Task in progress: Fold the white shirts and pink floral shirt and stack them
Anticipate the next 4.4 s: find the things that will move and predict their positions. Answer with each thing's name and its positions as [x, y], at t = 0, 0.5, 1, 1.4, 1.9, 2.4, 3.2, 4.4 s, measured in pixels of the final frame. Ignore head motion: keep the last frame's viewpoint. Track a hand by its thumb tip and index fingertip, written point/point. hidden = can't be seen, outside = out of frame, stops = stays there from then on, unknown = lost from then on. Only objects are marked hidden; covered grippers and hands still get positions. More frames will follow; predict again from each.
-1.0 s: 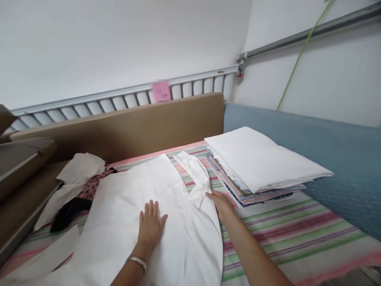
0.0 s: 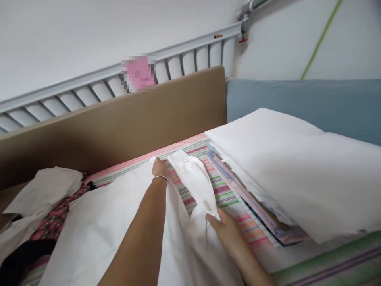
white long-sleeved shirt: [167, 238] [134, 285] [119, 264] [112, 270] [112, 270] [121, 273] outside outside
left hand: [165, 162]/[160, 162] [145, 165]/[144, 159] [129, 179]/[128, 172] [127, 182]/[125, 174] [125, 187]/[123, 179] [146, 179]/[141, 172] outside/[140, 269] [144, 198]/[146, 198]
right hand: [206, 214]/[204, 213] [171, 243]/[171, 217] outside outside outside unknown

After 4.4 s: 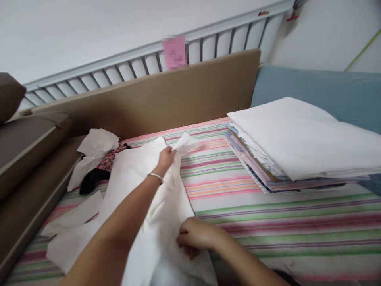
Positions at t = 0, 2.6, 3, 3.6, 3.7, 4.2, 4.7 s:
white long-sleeved shirt: [152, 218] [149, 201] [148, 203] [147, 217] [139, 221] [129, 230] [128, 239]
left hand: [174, 152]/[175, 154] [146, 152]/[144, 154] unknown
right hand: [182, 242]/[183, 251] [180, 227]/[184, 236] [186, 229]/[191, 236] [189, 251]/[196, 249] [187, 254]/[195, 253] [203, 280]/[203, 274] [209, 273]/[205, 266]

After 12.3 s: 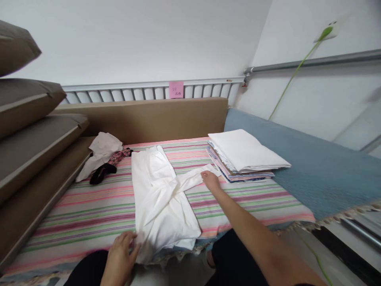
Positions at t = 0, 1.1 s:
left hand: [140, 240]/[139, 235] [143, 185]/[139, 178]
right hand: [204, 175]/[202, 175] [219, 181]/[219, 179]

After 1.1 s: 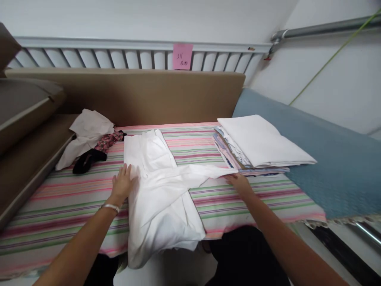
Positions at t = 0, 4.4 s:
left hand: [136, 178]/[131, 168] [129, 255]/[132, 249]
right hand: [225, 176]/[225, 173] [201, 211]/[200, 215]

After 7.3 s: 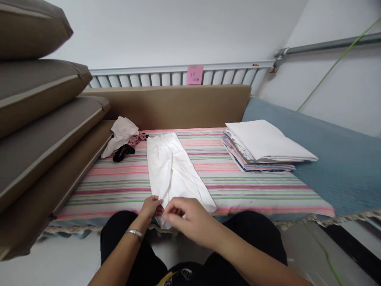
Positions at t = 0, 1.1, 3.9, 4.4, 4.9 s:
white long-sleeved shirt: [176, 176] [176, 177] [166, 164] [169, 166] [169, 162]
left hand: [164, 199]/[161, 200] [155, 181]/[154, 178] unknown

